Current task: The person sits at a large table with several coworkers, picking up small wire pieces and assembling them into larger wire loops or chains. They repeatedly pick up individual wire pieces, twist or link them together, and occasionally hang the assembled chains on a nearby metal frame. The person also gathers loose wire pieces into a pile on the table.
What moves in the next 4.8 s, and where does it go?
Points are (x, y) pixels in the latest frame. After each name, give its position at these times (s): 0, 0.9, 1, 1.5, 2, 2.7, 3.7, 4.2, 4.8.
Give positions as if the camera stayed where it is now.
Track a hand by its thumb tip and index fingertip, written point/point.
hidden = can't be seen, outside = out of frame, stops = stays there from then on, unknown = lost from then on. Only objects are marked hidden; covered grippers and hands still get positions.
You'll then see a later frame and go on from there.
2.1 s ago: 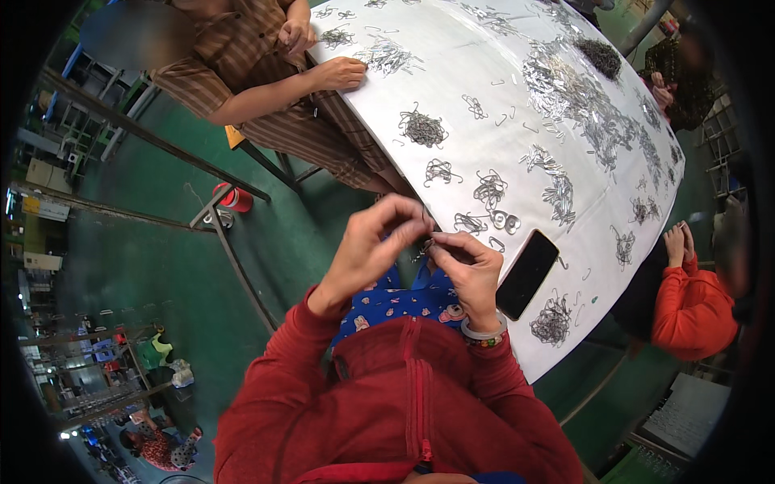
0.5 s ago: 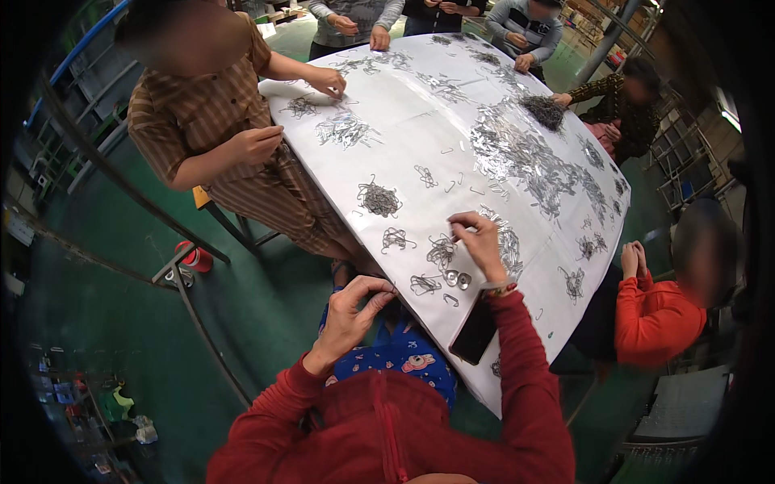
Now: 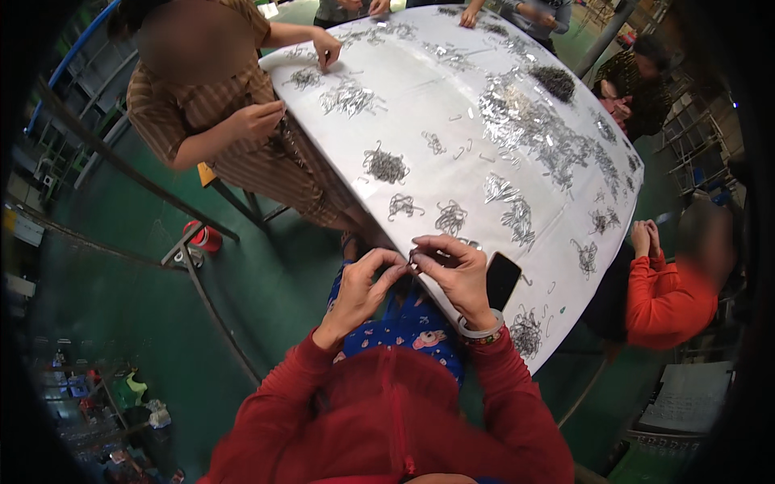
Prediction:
linked wire chain: (408, 269) (398, 285) (395, 284) (408, 268) (403, 262) (386, 252) (401, 262) (406, 277) (399, 279)
left hand: (401, 268)/(401, 262) (454, 167)/(455, 163) (451, 171)/(451, 166) (404, 263)/(398, 259) (398, 256)/(399, 253) (378, 251)/(378, 248) (375, 246)/(374, 235) (436, 146)/(438, 144) (435, 154)/(433, 152)
right hand: (418, 260)/(415, 242) (401, 287)/(400, 276) (402, 286)/(401, 275) (411, 268)/(412, 257) (407, 268)/(409, 255) (494, 204)/(492, 202) (413, 271)/(412, 259) (413, 281)/(412, 268) (405, 278)/(404, 268)

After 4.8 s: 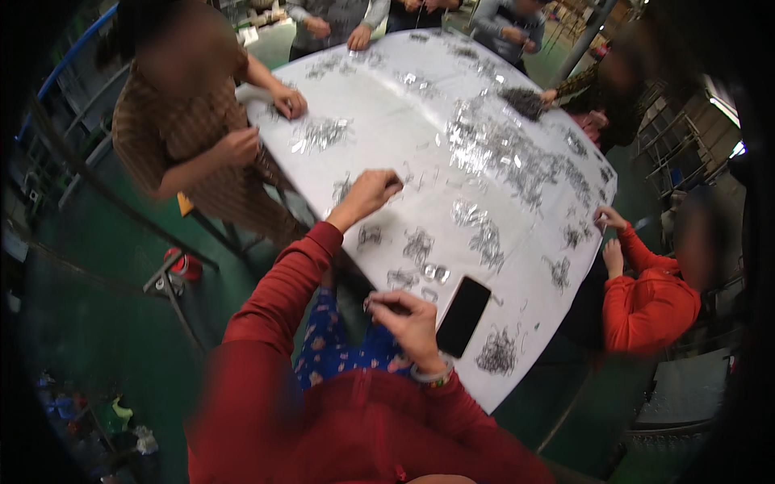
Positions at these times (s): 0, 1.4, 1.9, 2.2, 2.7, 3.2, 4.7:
linked wire chain: (367, 306) (373, 299) (378, 303) (383, 304) (367, 296) (362, 301) (360, 287)
left hand: (401, 184)/(399, 181) (358, 292)/(361, 289) (372, 302)/(371, 295) (377, 306)/(376, 299) (378, 216)/(376, 214) (396, 198)/(395, 195) (355, 285)/(354, 281)
right hand: (373, 305)/(371, 295) (463, 215)/(461, 214) (418, 270)/(414, 240) (387, 294)/(393, 265) (393, 293)/(390, 280) (391, 282)/(388, 268) (467, 215)/(464, 210)

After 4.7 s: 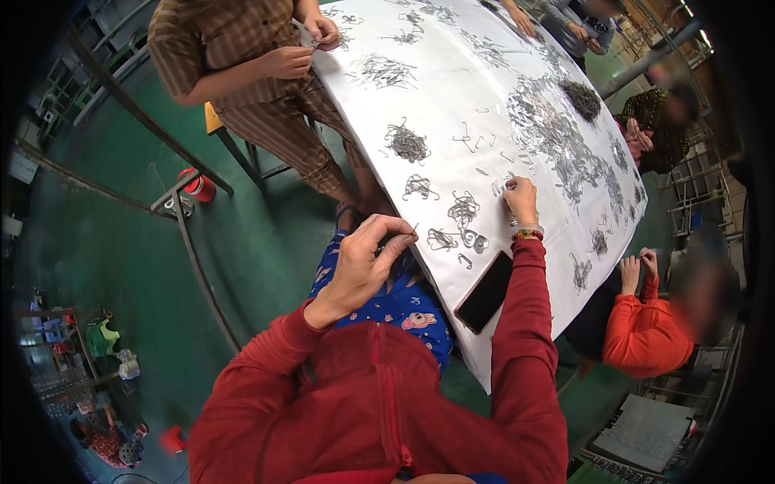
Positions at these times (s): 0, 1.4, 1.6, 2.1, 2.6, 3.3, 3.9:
linked wire chain: (412, 240) (417, 249) (419, 252) (414, 264) (418, 250) (269, 333) (64, 380)
left hand: (406, 237)/(406, 232) (416, 207)/(418, 196) (458, 142)/(458, 143) (439, 139)/(440, 140) (415, 252)/(416, 246) (241, 207)/(226, 187) unknown
right hand: (509, 191)/(507, 185) (434, 257)/(439, 244) (431, 262)/(436, 249) (425, 265)/(427, 255) (421, 254)/(423, 243) (452, 204)/(445, 183) (387, 229)/(382, 228)

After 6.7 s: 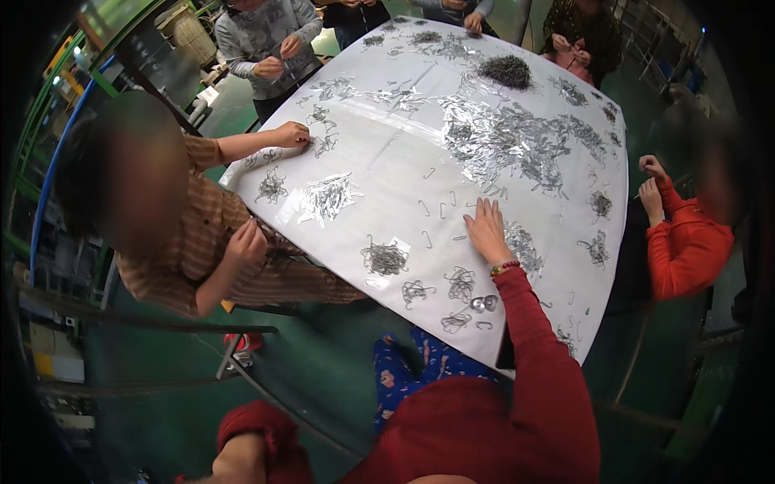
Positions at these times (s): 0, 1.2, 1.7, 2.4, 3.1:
large tangled bundle of dark wire hooks: (505, 71) (505, 71) (505, 71) (505, 77) (505, 11)
right hand: (465, 218)/(475, 201) (517, 232)/(512, 221) (541, 221)/(544, 234) stops

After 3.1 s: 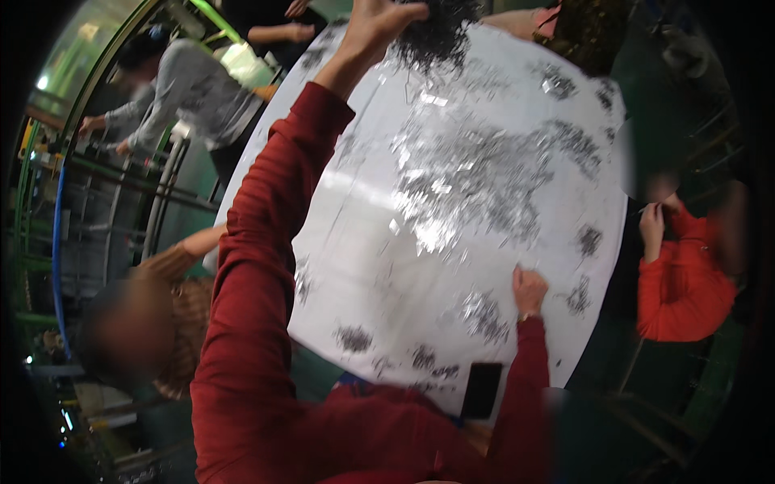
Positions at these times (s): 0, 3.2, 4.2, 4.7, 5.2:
large tangled bundle of dark wire hooks: (434, 27) (389, 256) (392, 257) (374, 247) (386, 273)
left hand: (424, 7)/outside (354, 269)/(361, 248) (358, 274)/(363, 246) (368, 264)/(372, 243) (355, 272)/(358, 247)
right hand: (518, 267)/(522, 281) (388, 257)/(393, 229) (386, 262)/(391, 229) (360, 274)/(363, 230) (383, 267)/(388, 231)

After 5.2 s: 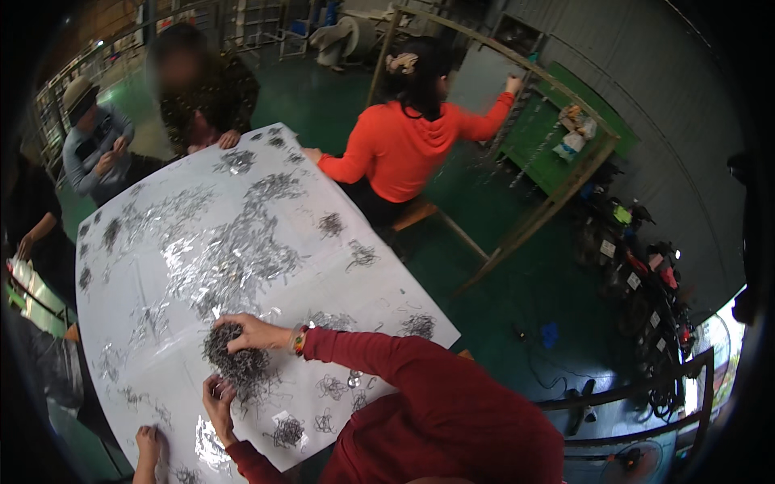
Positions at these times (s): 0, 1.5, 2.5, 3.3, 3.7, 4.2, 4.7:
large tangled bundle of dark wire hooks: (237, 356) (220, 349) (233, 345) (231, 346) (223, 342) (198, 217) (192, 217)
left hand: (234, 393)/(218, 376) (243, 390)/(223, 370) (242, 383)/(222, 370) (245, 379)/(221, 360) (238, 391)/(229, 382) (221, 371)/(210, 364) (226, 304)/(210, 292)
right hand: (230, 350)/(212, 329) (223, 332)/(204, 312) (231, 329)/(217, 311) (223, 325)/(212, 304) (223, 315)/(211, 302) (213, 168)/(206, 171) (207, 165)/(200, 166)

